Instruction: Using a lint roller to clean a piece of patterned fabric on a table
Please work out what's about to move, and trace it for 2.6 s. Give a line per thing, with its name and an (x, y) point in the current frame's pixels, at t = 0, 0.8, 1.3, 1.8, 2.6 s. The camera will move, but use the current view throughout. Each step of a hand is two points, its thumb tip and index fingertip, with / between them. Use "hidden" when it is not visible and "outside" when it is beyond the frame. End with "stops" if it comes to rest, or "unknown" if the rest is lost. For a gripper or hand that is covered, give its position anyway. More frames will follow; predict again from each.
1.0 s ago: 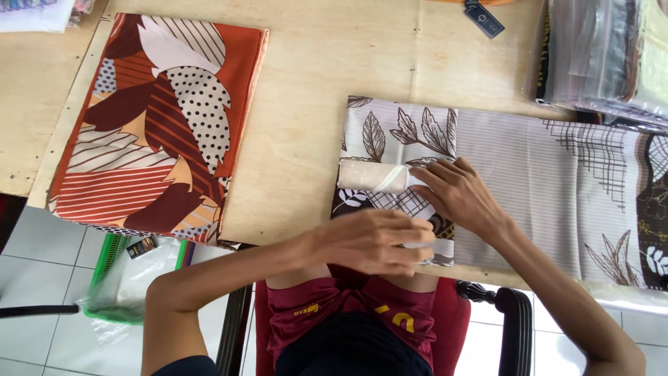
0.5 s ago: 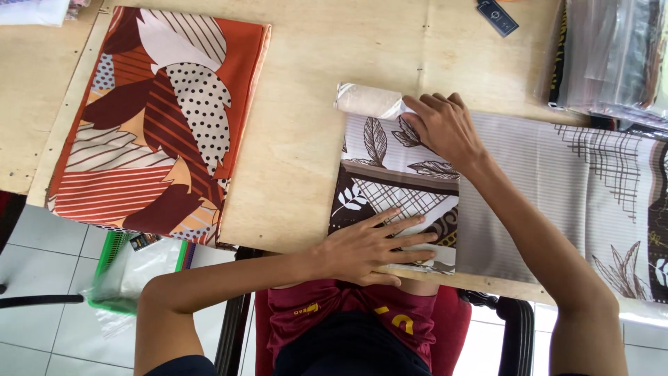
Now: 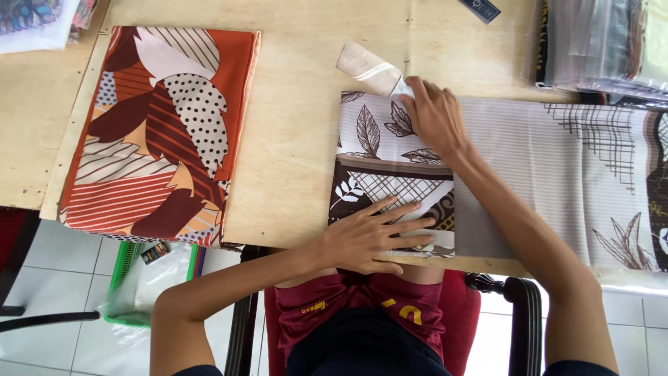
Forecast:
lint roller with white handle: (376, 73) (364, 107) (370, 94) (371, 91) (435, 164)
left hand: (404, 274)/(435, 241) (403, 272)/(430, 238) (402, 272)/(427, 238) (402, 272)/(428, 239) (453, 139)/(456, 139)
right hand: (403, 98)/(406, 88) (393, 116)/(391, 106) (400, 116)/(398, 105) (398, 107)/(398, 98) (467, 176)/(468, 164)

